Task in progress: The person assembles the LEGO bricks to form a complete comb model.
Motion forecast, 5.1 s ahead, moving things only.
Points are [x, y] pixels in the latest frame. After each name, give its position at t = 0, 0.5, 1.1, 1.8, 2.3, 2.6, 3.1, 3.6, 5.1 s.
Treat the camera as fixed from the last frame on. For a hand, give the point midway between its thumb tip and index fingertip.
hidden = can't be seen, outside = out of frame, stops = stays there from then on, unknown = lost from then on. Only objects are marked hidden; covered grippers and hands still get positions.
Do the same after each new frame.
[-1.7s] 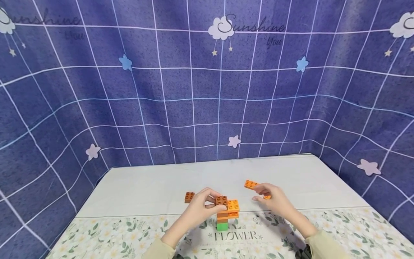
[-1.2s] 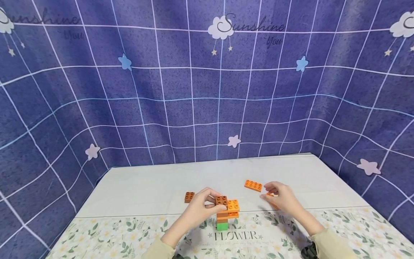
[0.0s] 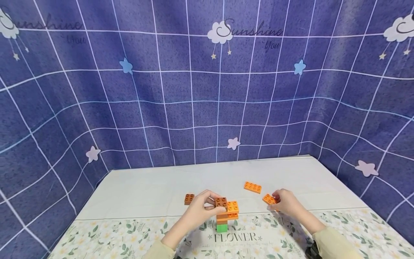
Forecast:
flat orange LEGO plate: [272, 201] [271, 202] [271, 201] [266, 198] [261, 195] [257, 193] [251, 191] [246, 191] [232, 197]
right hand: [266, 202] [266, 203] [266, 203] [258, 198] [254, 195] [251, 192] [244, 189] [239, 190] [223, 195]

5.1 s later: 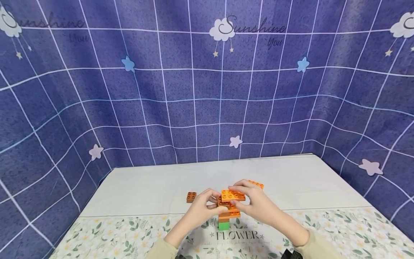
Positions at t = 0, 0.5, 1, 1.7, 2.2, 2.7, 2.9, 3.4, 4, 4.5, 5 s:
left hand: [221, 203] [220, 204] [221, 204] [221, 205] [221, 205] [221, 205] [221, 205] [220, 206] [219, 206] [213, 203] [203, 194]
right hand: [225, 194] [222, 196] [221, 197] stops

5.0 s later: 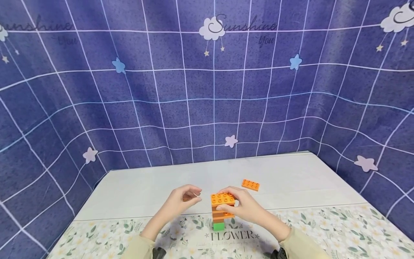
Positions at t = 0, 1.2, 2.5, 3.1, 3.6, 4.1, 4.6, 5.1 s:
brown square LEGO brick: [185, 198] [185, 198] [186, 201] [186, 201] [187, 197] [190, 195] [195, 194] [198, 191]
left hand: [196, 195] [188, 194] [185, 201] [184, 202] [186, 197] [188, 194] [192, 192] [195, 190]

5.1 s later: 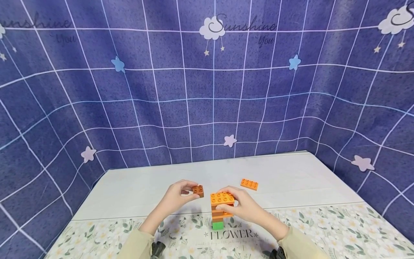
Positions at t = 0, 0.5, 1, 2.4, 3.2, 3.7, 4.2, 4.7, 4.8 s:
brown square LEGO brick: [198, 191] [200, 189] [201, 186] [210, 189] [214, 191] stops
left hand: [194, 190] [196, 189] [197, 186] [206, 187] [211, 190] [212, 191] stops

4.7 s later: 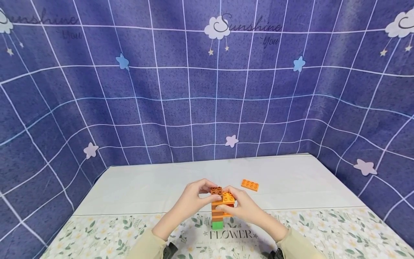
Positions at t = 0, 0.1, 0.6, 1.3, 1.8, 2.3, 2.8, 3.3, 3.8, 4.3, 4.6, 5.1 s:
right hand: [213, 200] [213, 200] [213, 201] [213, 202] [213, 202] [213, 202] [215, 201] [220, 201] [226, 202] [232, 199] [235, 196] [240, 189]

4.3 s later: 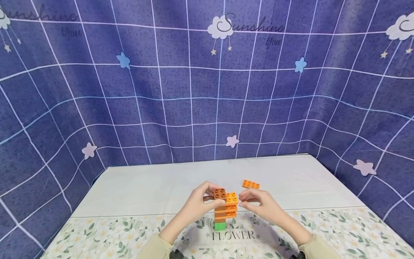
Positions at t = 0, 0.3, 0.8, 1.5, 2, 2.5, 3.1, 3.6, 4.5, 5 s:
right hand: [235, 200] [238, 197] [243, 189] [243, 186] [244, 183] [246, 180] [248, 180] [247, 184] [249, 193] [247, 195]

